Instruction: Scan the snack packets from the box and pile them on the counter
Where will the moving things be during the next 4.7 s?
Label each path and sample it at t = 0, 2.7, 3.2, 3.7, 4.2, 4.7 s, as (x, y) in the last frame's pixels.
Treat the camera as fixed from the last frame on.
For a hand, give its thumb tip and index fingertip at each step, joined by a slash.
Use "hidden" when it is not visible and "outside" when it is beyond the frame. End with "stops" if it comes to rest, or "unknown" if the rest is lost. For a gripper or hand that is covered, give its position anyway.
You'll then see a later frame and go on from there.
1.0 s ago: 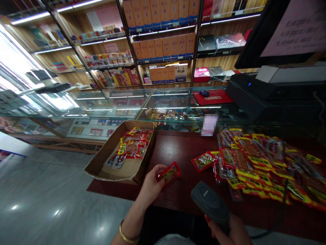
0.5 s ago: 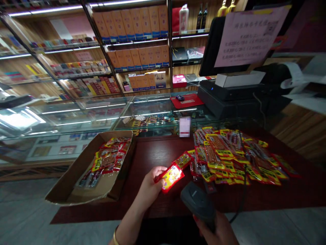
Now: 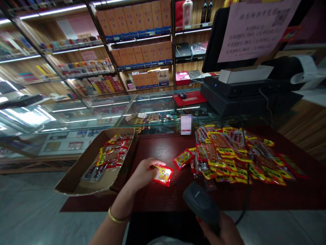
black handheld barcode scanner: (201, 203) hidden (181, 178) (186, 176) (185, 178) (187, 181)
narrow dark snack packet: hidden hidden hidden hidden (130, 158) (148, 177)
left hand: (157, 172)/(166, 167) (210, 149)/(202, 142) (115, 143)/(115, 141) (114, 142)/(113, 143) (118, 178)/(122, 164) (145, 183)/(147, 172)

